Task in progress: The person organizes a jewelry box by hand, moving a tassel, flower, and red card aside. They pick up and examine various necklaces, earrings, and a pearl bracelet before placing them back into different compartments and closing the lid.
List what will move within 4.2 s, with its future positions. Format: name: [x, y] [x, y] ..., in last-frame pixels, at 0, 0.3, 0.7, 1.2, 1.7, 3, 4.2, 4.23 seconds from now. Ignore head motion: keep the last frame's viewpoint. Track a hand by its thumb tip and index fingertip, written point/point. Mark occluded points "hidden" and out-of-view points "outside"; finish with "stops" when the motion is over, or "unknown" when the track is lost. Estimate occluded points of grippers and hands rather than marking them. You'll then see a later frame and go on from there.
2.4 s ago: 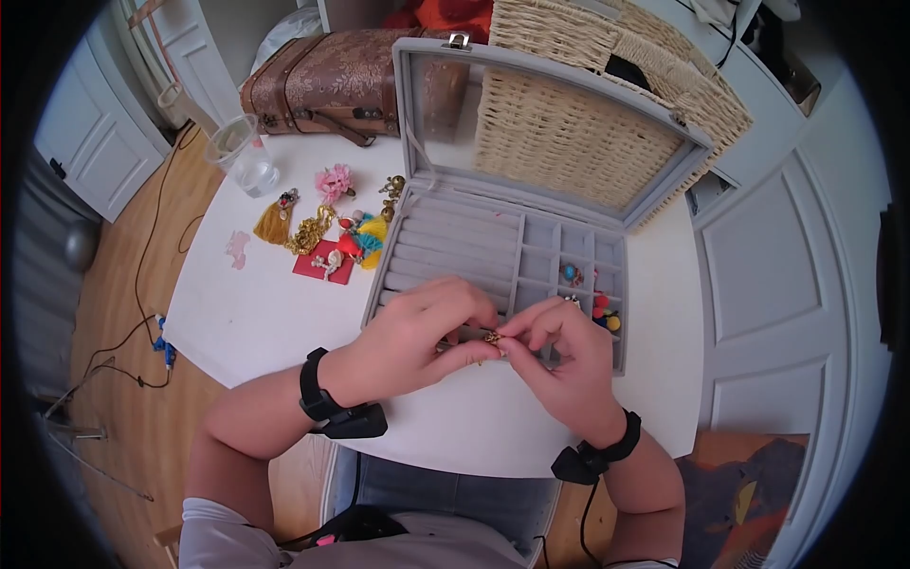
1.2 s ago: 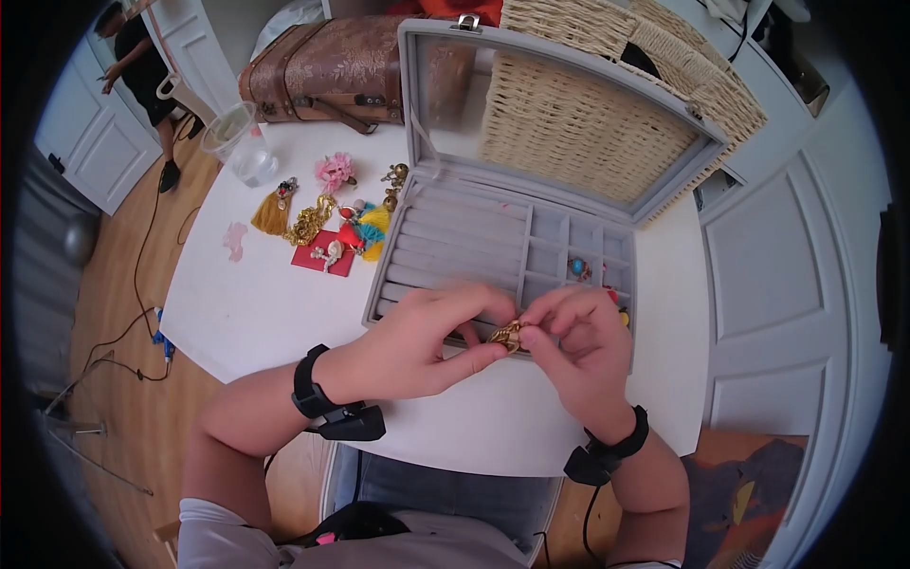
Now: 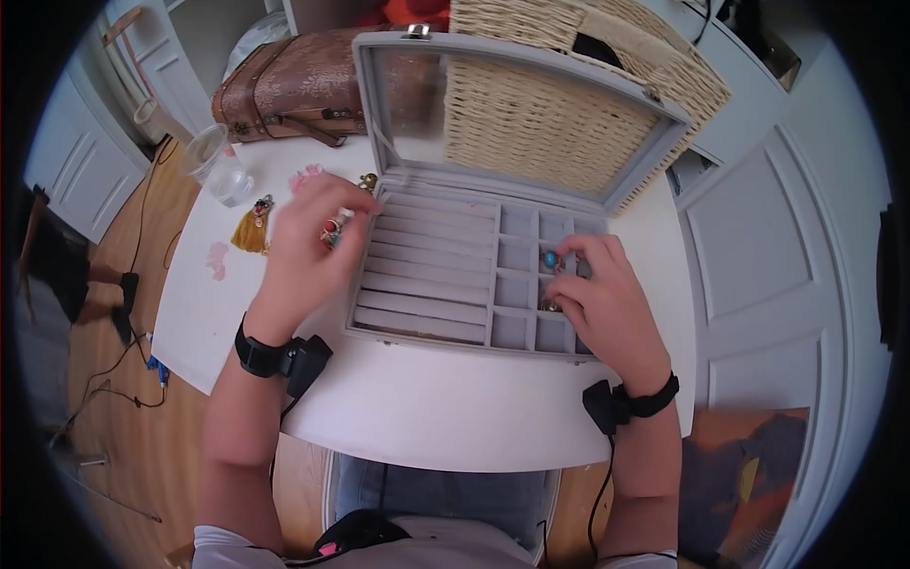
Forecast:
gold chain jewelry piece: [322, 245] [294, 228] stops
gold band bracelet: [550, 304] [551, 273] [479, 342] [173, 158] [343, 190] stops
turquoise bead earring: [552, 259] [552, 259] [552, 259] [552, 259] [548, 257] [190, 158] [316, 212] [316, 212]
left hand: [354, 211]/[365, 201] [416, 293]/[430, 271] [464, 361]/[474, 321] [172, 166]/[164, 160] [326, 199]/[322, 193] [195, 169]/[194, 153] [408, 287]/[410, 278] [408, 287]/[411, 279]
right hand: [563, 295]/[562, 293] [567, 287]/[563, 271] [489, 346]/[484, 316] [598, 257]/[591, 240] [574, 293]/[550, 269] [606, 262]/[603, 249] [573, 283]/[579, 264] [573, 282]/[580, 264]

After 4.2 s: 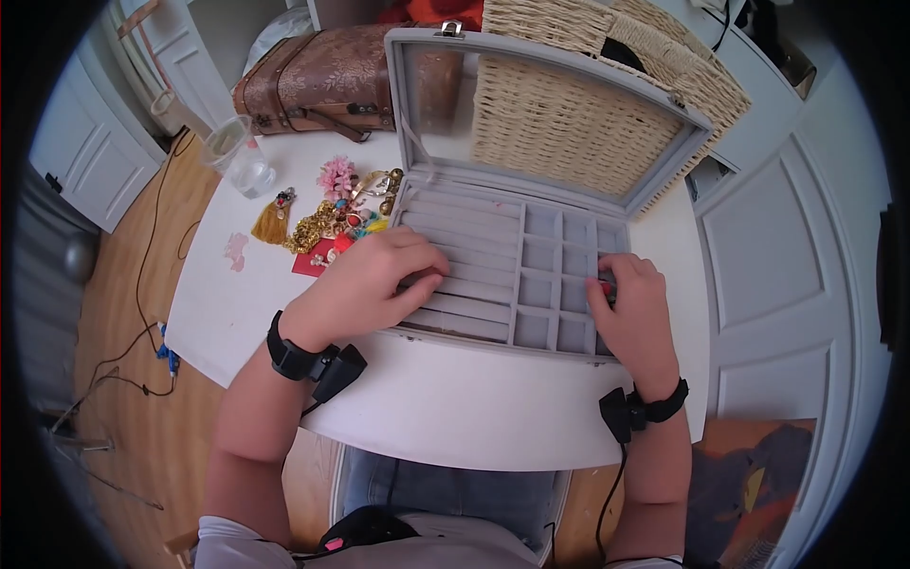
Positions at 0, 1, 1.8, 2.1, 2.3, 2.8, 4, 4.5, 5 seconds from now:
small red dangling earring: [607, 289] hidden [604, 290] [559, 303] [504, 372] [483, 309] [274, 154] [352, 219] [352, 219]
multicolored pom-pom earring: [613, 309] [613, 309] [613, 309] [613, 309] [613, 309] hidden [624, 297] [530, 342] [212, 146]
left hand: [434, 283]/[437, 274] [438, 286]/[443, 280] [436, 286]/[443, 279] [457, 309]/[469, 278] [484, 376]/[506, 335] [460, 306]/[468, 296] [269, 149]/[274, 135] [458, 290]/[464, 259] [213, 158]/[231, 142]
right hand: [594, 283]/[601, 265] [596, 283]/[603, 267] [609, 289]/[611, 278] [575, 310]/[583, 297] [519, 359]/[522, 351] [553, 330]/[549, 317] [636, 305]/[639, 286] [544, 351]/[557, 325] [552, 305]/[552, 287]

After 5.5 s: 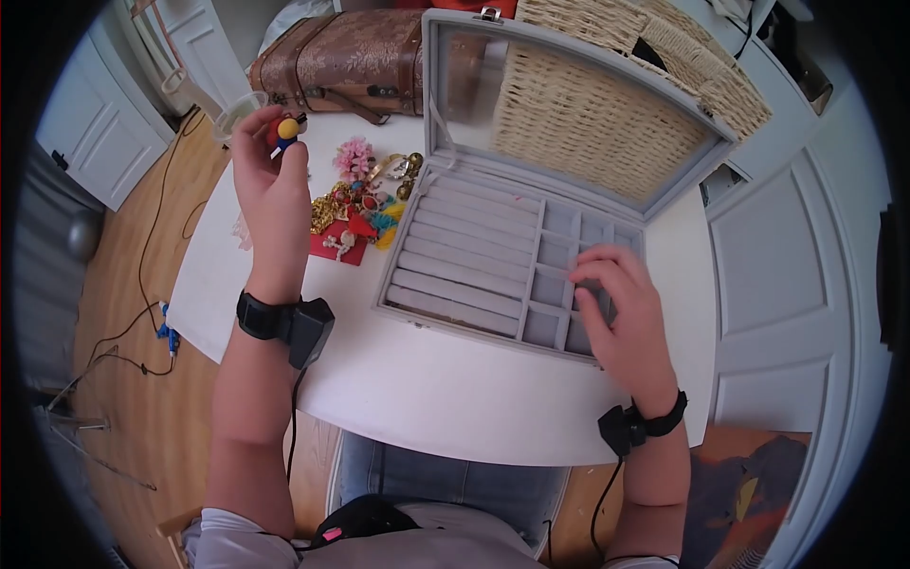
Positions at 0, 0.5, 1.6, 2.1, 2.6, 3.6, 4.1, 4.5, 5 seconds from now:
multicolored pom-pom earring: [286, 132] hidden [345, 178] stops
left hand: [291, 138]/[274, 109] [394, 208]/[404, 190] [457, 275]/[453, 269] [497, 320]/[503, 310] [495, 319]/[500, 309] [469, 270]/[461, 272] [481, 325]/[491, 315] [469, 268]/[466, 268] [490, 372]/[484, 362]
right hand: [585, 296]/[582, 285] [593, 316]/[599, 307] [594, 279]/[585, 282] [535, 317]/[530, 307] [529, 321]/[531, 310] [682, 240]/[683, 224] [547, 313]/[548, 292] [554, 292]/[546, 279] [549, 289]/[550, 281]

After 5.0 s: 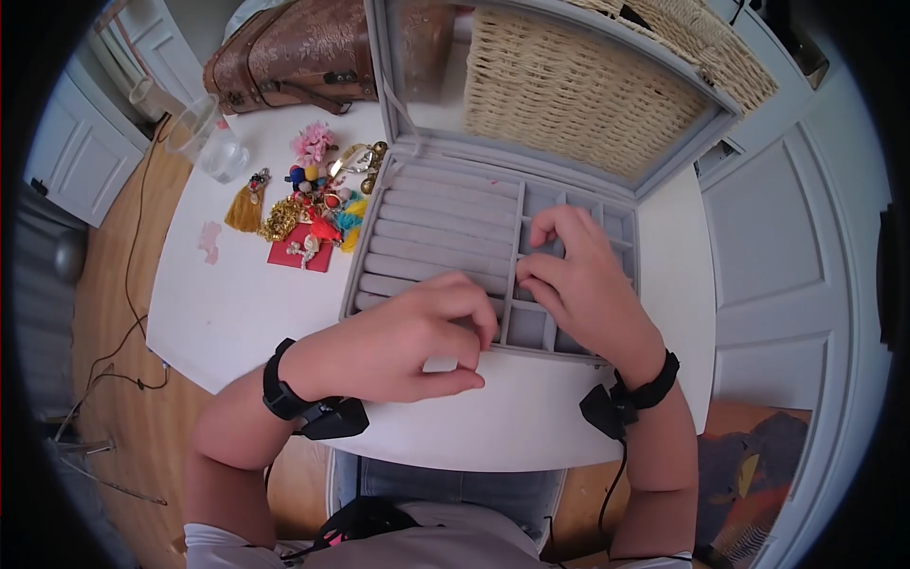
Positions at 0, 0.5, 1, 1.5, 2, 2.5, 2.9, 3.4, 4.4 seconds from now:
left hand: [471, 384]/[463, 375] [462, 368]/[471, 355] [451, 333]/[456, 318] [449, 317]/[450, 311] [440, 299]/[442, 294] [459, 312]/[460, 307] [472, 332]/[478, 319] [426, 247]/[435, 244] [435, 316]/[458, 244]
right hand: [533, 284]/[534, 276] [727, 225]/[721, 231] [540, 288]/[541, 273] [571, 263]/[579, 256] [738, 225]/[737, 226] [628, 263]/[637, 211] [492, 342]/[498, 322] [765, 272]/[762, 269] [548, 316]/[564, 227]

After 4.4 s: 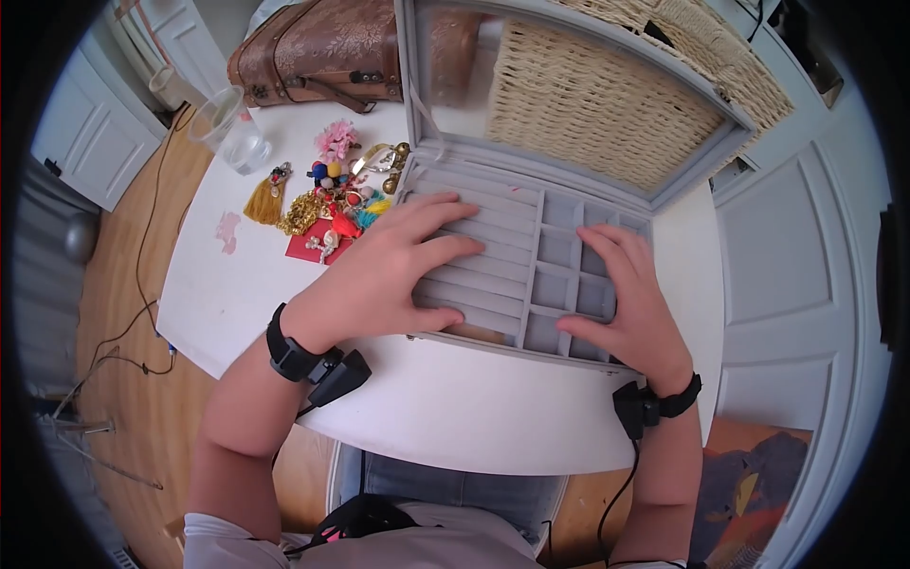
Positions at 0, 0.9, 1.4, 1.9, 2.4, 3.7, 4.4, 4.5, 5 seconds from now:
left hand: [452, 317]/[478, 248] [414, 214]/[417, 203] [378, 169]/[386, 163] [392, 179]/[402, 186] [402, 191]/[406, 187] [310, 136]/[315, 129] [365, 169]/[384, 143] [386, 184]/[401, 159] [381, 186]/[392, 153]
right hand: [562, 323]/[581, 237] [571, 312]/[581, 243] [692, 225]/[685, 235] [660, 225]/[659, 238] [659, 222]/[655, 226] [648, 230]/[654, 226] stops

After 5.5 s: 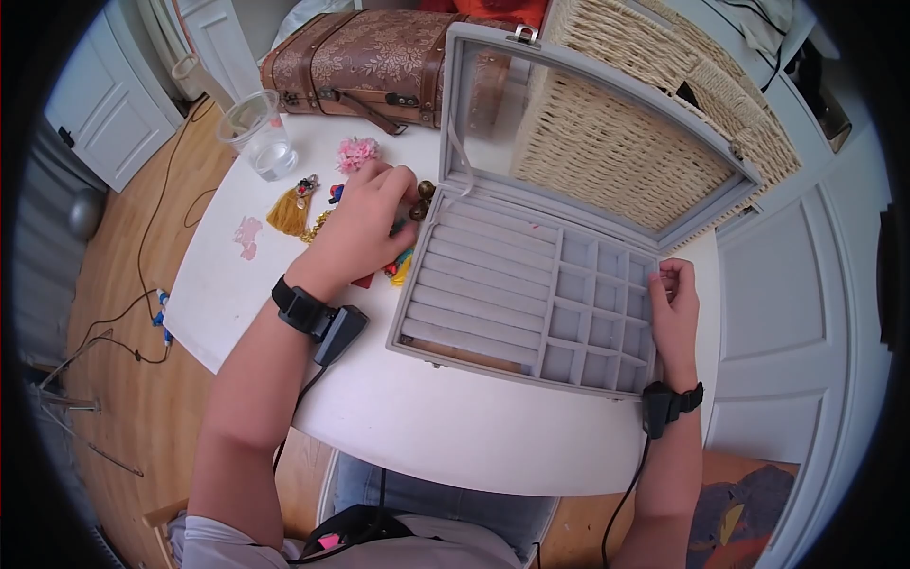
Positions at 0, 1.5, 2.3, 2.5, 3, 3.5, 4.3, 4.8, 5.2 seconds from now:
brass ball earring: [418, 211] [443, 258] [474, 266] [512, 315] [555, 309] [572, 258] stops
brass ball earring: [425, 191] [417, 208] [447, 247] [490, 302] [488, 296] [478, 291] [482, 302] [508, 327] [566, 310]
left hand: [407, 226]/[412, 200] [420, 217]/[433, 205] [461, 279]/[458, 247] [494, 328]/[500, 292] [497, 319]/[500, 298] [485, 306]/[488, 290] [490, 320]/[489, 306] [500, 342]/[526, 317] [490, 320]/[517, 292]
right hand: [652, 274]/[660, 266] [652, 276]/[660, 267] [661, 280]/[672, 265] [615, 349]/[618, 318] [583, 345]/[567, 324] [603, 311]/[601, 275] [592, 292]/[600, 245] [536, 374]/[521, 347] [572, 356]/[562, 328]

